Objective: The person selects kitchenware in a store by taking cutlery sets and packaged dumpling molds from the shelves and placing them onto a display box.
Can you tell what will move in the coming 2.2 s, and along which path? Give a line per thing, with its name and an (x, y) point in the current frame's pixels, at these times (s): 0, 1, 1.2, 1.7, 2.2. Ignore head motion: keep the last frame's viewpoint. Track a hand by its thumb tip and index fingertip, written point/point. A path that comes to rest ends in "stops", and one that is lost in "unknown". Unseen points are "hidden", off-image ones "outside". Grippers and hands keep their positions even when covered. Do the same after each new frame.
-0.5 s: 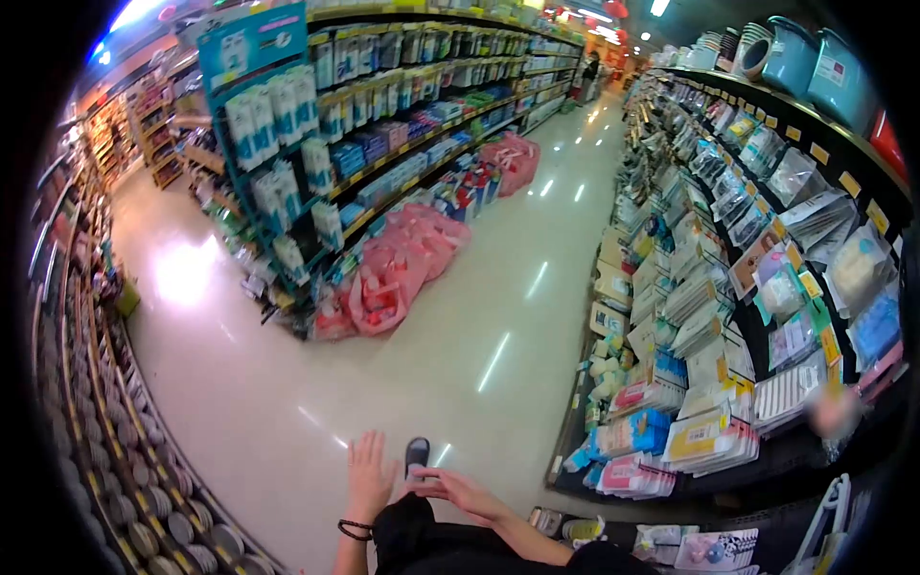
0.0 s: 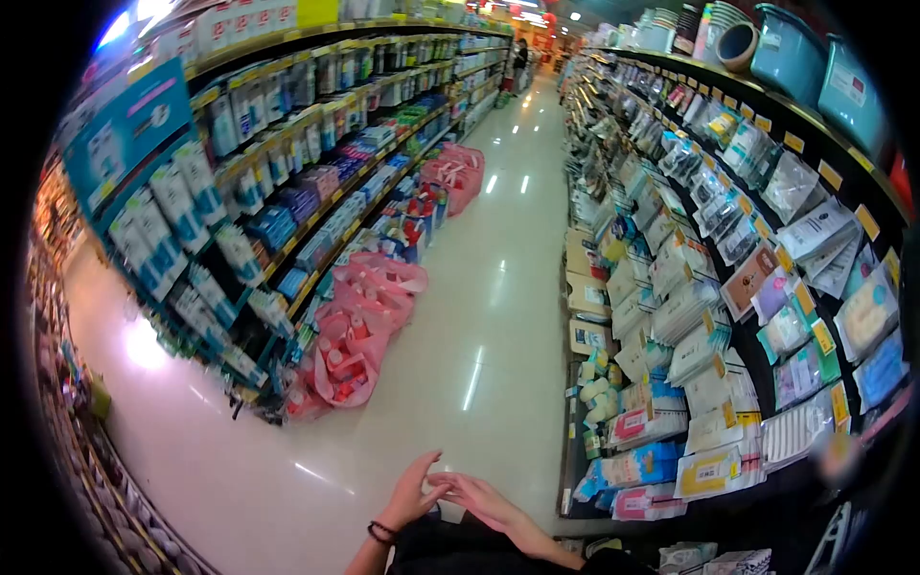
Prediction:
left hand: (447, 482)/(439, 454) (509, 245)/(507, 240) (498, 225)/(497, 223) (503, 156)/(501, 154) (503, 144)/(501, 144)
right hand: (460, 476)/(438, 474) (533, 225)/(527, 225) (519, 221)/(514, 224) (533, 157)/(530, 157) (525, 142)/(523, 143)

